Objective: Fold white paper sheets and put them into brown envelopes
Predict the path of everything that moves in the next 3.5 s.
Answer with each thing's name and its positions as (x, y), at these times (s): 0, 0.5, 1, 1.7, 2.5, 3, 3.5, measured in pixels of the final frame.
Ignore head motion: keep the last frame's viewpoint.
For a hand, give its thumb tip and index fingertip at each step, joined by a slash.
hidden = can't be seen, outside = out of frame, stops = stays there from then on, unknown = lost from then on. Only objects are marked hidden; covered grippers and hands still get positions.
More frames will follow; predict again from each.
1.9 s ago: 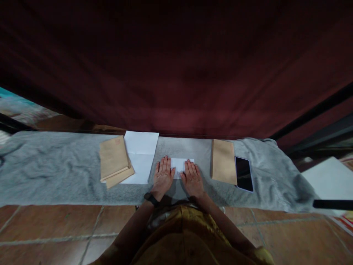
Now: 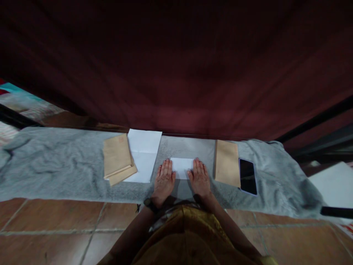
folded white paper: (183, 169) (185, 175) (188, 175) (183, 167) (181, 172) stops
left hand: (173, 173)/(171, 162) (174, 163)/(178, 159) (176, 175)/(181, 174) (180, 171)/(179, 159) (136, 160)/(130, 155) unknown
right hand: (189, 172)/(194, 161) (194, 171)/(197, 160) (203, 174)/(203, 161) (187, 171)/(190, 160) (189, 170)/(193, 160) stops

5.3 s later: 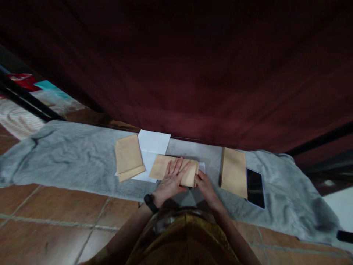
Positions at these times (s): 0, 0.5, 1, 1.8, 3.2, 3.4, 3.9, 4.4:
folded white paper: (201, 168) (192, 169) (179, 175) (191, 159) (204, 164) (204, 167) (204, 177) (210, 174)
brown envelope: (174, 170) (176, 172) (155, 159) stops
left hand: (187, 189)/(189, 166) (185, 185)/(194, 164) (168, 170)/(174, 148) (194, 177)/(189, 163) (187, 177)/(189, 165) (184, 179)/(184, 168) (184, 172)/(182, 166) (189, 172)/(185, 164)

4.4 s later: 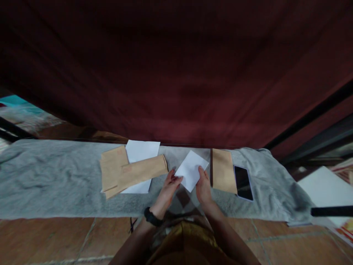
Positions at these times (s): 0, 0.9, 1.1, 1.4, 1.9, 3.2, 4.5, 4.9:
folded white paper: (191, 170) (185, 172) (185, 172) (187, 173) (188, 175) (182, 176) stops
left hand: (181, 177)/(176, 170) (186, 183)/(189, 171) (185, 183)/(188, 171) (185, 183)/(181, 170) (185, 183)/(180, 170) (198, 189)/(201, 178) (169, 183)/(166, 168) (159, 179)/(155, 157)
right hand: (200, 170)/(193, 165) (189, 179)/(188, 170) (187, 181)/(188, 170) (192, 180)/(195, 169) (192, 191)/(194, 177) (201, 204)/(193, 192) (190, 182)/(191, 172) (190, 182)/(191, 172)

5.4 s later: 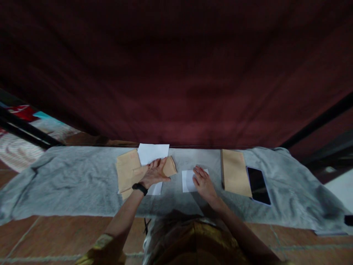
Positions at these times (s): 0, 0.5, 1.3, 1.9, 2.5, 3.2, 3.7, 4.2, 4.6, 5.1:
folded white paper: (194, 181) (194, 181) (194, 181) (194, 181) (197, 181) (197, 158) (198, 172) (200, 177) (203, 180) (206, 178)
brown envelope: (155, 172) (159, 178) (174, 184) (165, 186) (152, 206) (160, 195) (162, 194) (164, 193) (170, 191) (179, 190)
left hand: (168, 180)/(165, 159) (173, 183)/(170, 161) (179, 199)/(181, 173) (168, 194)/(171, 172) (152, 217)/(155, 190) (163, 206)/(160, 182) (167, 202)/(163, 179) (170, 203)/(167, 178) (173, 203)/(172, 177) (180, 202)/(182, 176)
right hand: (195, 178)/(193, 172) (182, 169)/(178, 164) unknown

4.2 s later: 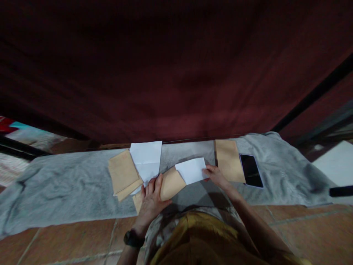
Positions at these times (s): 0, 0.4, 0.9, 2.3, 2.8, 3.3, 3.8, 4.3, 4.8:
brown envelope: (160, 190) (166, 187) (173, 185) (181, 168) (183, 164) (184, 166) stops
left hand: (166, 199)/(161, 175) (170, 198)/(165, 173) (176, 196)/(175, 172) (170, 181)/(159, 170) (186, 177)/(183, 171) (180, 177)/(179, 167) (193, 163)/(192, 154) (194, 160)/(194, 151) (193, 176)/(195, 166)
right hand: (202, 170)/(202, 174) (200, 174)/(201, 178) (193, 181)/(193, 185) (198, 173)/(195, 172) (197, 179)/(196, 175) (199, 181)/(195, 176) (193, 186)/(187, 178) (193, 186)/(187, 178) (198, 181)/(192, 181)

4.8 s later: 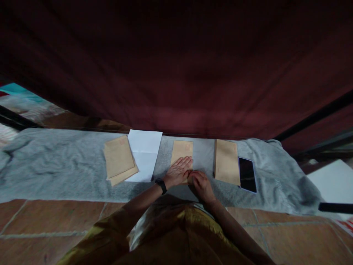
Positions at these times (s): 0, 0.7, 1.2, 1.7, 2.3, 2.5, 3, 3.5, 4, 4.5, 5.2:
left hand: (189, 172)/(193, 162) (184, 192)/(189, 182) (180, 189)/(187, 182) (177, 179)/(182, 174) (191, 158)/(192, 149) (191, 162)/(193, 153) (189, 171)/(193, 162) (190, 187)/(191, 169) (186, 184)/(189, 174) (183, 181)/(187, 174) (171, 178)/(171, 165)
right hand: (194, 178)/(188, 177) (187, 157)/(187, 147) (187, 173)/(185, 162) (189, 191)/(184, 178) (188, 190)/(184, 177) (188, 190)/(184, 178) (189, 190)/(184, 179) (191, 190)/(185, 182) (192, 185)/(185, 182) (188, 190)/(182, 181) (194, 192)/(188, 182)

